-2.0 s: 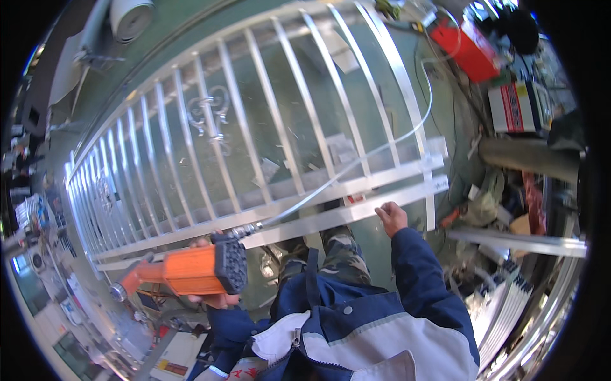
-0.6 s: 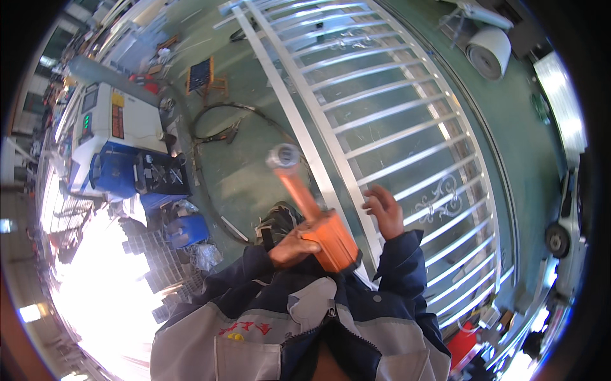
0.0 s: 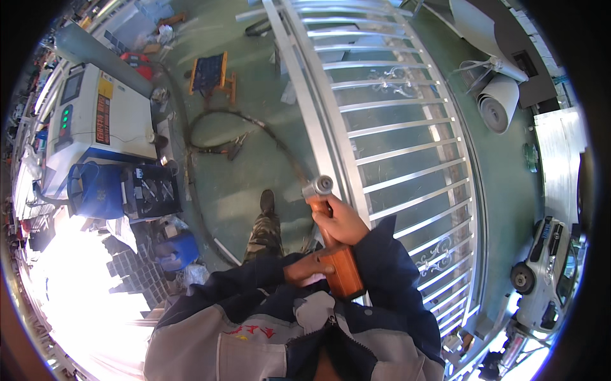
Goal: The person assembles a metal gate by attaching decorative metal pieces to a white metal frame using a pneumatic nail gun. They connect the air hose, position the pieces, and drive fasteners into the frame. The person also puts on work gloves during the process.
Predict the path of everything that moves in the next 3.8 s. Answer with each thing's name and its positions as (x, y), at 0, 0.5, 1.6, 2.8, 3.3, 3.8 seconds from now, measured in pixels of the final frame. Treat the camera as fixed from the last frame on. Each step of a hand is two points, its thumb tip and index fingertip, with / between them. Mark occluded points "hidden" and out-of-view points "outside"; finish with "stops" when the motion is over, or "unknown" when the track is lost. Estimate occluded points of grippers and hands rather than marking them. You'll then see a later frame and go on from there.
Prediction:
orange pneumatic rivet gun: (333, 243) (244, 145) (357, 88) (385, 102) stops
left hand: (332, 269)/(347, 249) (235, 155)/(260, 149) (347, 105)/(352, 110) (363, 89)/(358, 89) (366, 95)/(363, 97) (365, 94)/(363, 96)
right hand: (316, 215)/(315, 197) (227, 113)/(234, 106) (354, 60)/(354, 60) (383, 96)/(385, 96) stops

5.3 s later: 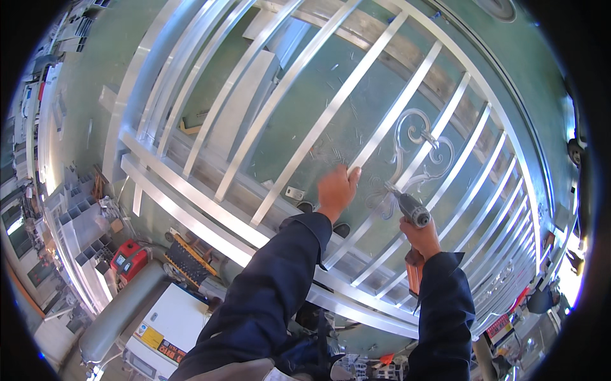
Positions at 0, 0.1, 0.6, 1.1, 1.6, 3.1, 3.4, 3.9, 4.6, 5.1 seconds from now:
orange pneumatic rivet gun: (416, 238) (418, 237) (420, 240) (415, 236) (417, 235) (418, 239) (417, 241) (420, 237) (464, 200) (462, 196)
right hand: (404, 223)/(404, 219) (405, 221)/(406, 217) (403, 225)/(409, 218) (403, 220)/(406, 217) (404, 220)/(406, 216) (403, 221)/(406, 219) (403, 221)/(407, 219) (405, 222)/(405, 213) (453, 180)/(453, 167) (449, 175)/(450, 163)

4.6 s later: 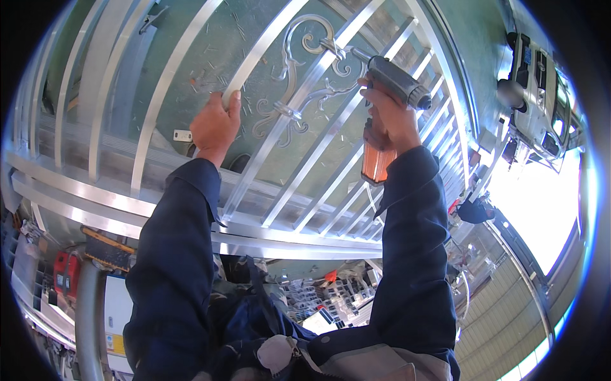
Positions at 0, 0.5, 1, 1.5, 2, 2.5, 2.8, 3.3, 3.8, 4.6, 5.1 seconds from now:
orange pneumatic rivet gun: (384, 119) (380, 114) (380, 112) (382, 105) (378, 103) (376, 107) (375, 106) (377, 108) (373, 107) (392, 152) (331, 277)
clear air hose: hidden (372, 210) (371, 212) (380, 214) (377, 215) (371, 213) (371, 214) (369, 215) (367, 215) (373, 229) (379, 270)
left hand: (238, 94)/(222, 100) (240, 94)/(223, 100) (240, 94)/(223, 100) (239, 94)/(223, 101) (241, 94)/(226, 102) (241, 95)/(225, 103) (241, 93)/(225, 101) (242, 93)/(226, 101) (241, 93)/(225, 102) (235, 93)/(220, 99) (230, 84)/(208, 87)
right hand: (368, 96)/(366, 80) (362, 90)/(362, 76) (362, 88)/(362, 75) (358, 79)/(358, 70) (355, 77)/(355, 67) (354, 76)/(356, 67) (355, 78)/(357, 69) (355, 73)/(356, 62) (351, 79)/(352, 67) (381, 131)/(380, 118) (312, 272)/(314, 254)

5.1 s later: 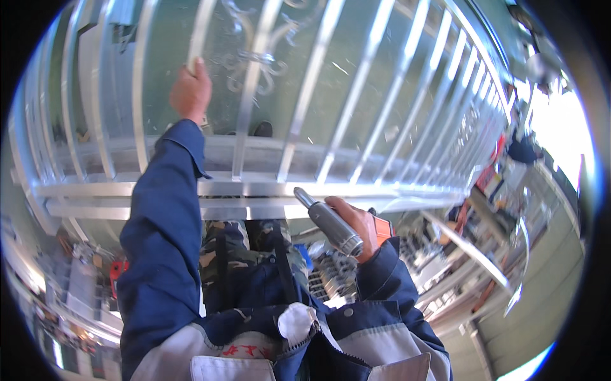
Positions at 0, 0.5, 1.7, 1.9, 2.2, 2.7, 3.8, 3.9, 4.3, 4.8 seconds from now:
orange pneumatic rivet gun: (353, 229) (351, 286) (415, 313) (414, 307) (409, 298) (410, 274) (433, 246) (438, 243) (460, 225) hidden
clear air hose: (413, 199) (411, 227) (431, 228) (441, 226) (445, 225) (397, 153) (464, 191) (466, 196) (470, 205) (473, 172)
left hand: (201, 58)/(187, 70) (170, 94)/(166, 88) (378, 193)/(377, 195) (397, 194)/(385, 200) (420, 208)/(401, 209) (438, 204)/(436, 212) (499, 245)/(495, 246) (503, 249)/(498, 251) (509, 243)/(503, 248) (498, 219)/(494, 223)
right hand: (330, 225)/(330, 204) (331, 275)/(332, 266) (414, 313)/(416, 306) (411, 311)/(413, 305) (406, 307)/(409, 300) (410, 280)/(411, 274) (429, 249)/(430, 245) (434, 242)/(435, 240) (459, 218)/(459, 218) (486, 209)/(485, 210)

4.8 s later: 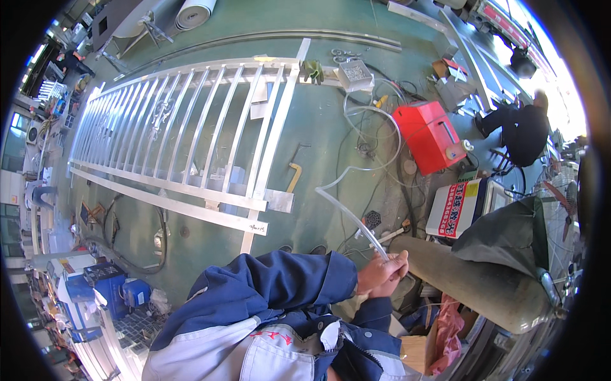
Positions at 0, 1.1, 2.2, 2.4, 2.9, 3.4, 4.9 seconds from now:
clear air hose: (325, 190) (348, 113) stops
green work glove: (315, 72) (315, 72) (318, 98) (297, 119) (258, 230) (239, 302) outside
green work glove: (307, 70) (307, 70) (313, 109) (301, 123) (247, 199) (245, 239) outside
left hand: (404, 251)/(399, 275) (279, 192)/(281, 199) (308, 188)/(314, 193) (299, 189)/(303, 194) (260, 234)/(261, 223) (246, 305)/(236, 278) (237, 362)/(233, 356)
right hand: (388, 254)/(384, 256) (477, 171)/(475, 175) (325, 114)/(326, 116) (313, 128)/(307, 131) (273, 178)/(268, 180) (256, 202)/(242, 210) (207, 342)/(220, 343)

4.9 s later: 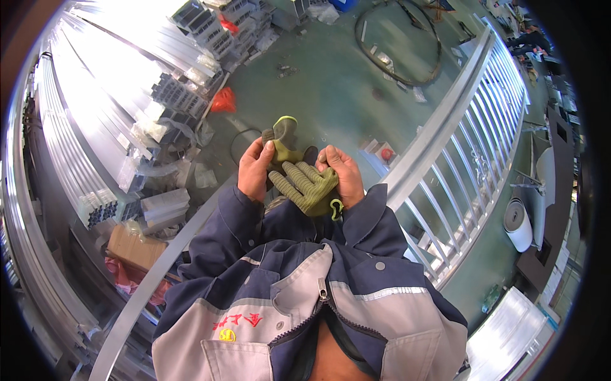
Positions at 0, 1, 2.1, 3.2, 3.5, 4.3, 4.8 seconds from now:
green work glove: (284, 141) outside (475, 136) (406, 156) (411, 152) (400, 150) (350, 110)
green work glove: (310, 189) (482, 12) (470, 144) (411, 144) (408, 142) hidden hidden
left hand: (268, 142)/(276, 138) (366, 71)/(371, 66) (441, 109)/(441, 108) (420, 148)/(418, 149) (421, 147)/(418, 151) (412, 148)/(407, 151) (362, 130)/(349, 133)
right hand: (332, 145)/(321, 161) (403, 67)/(375, 64) (425, 116)/(425, 116) (414, 148)/(408, 147) (418, 149)/(410, 147) (418, 146)/(410, 145) (393, 122)/(385, 122)

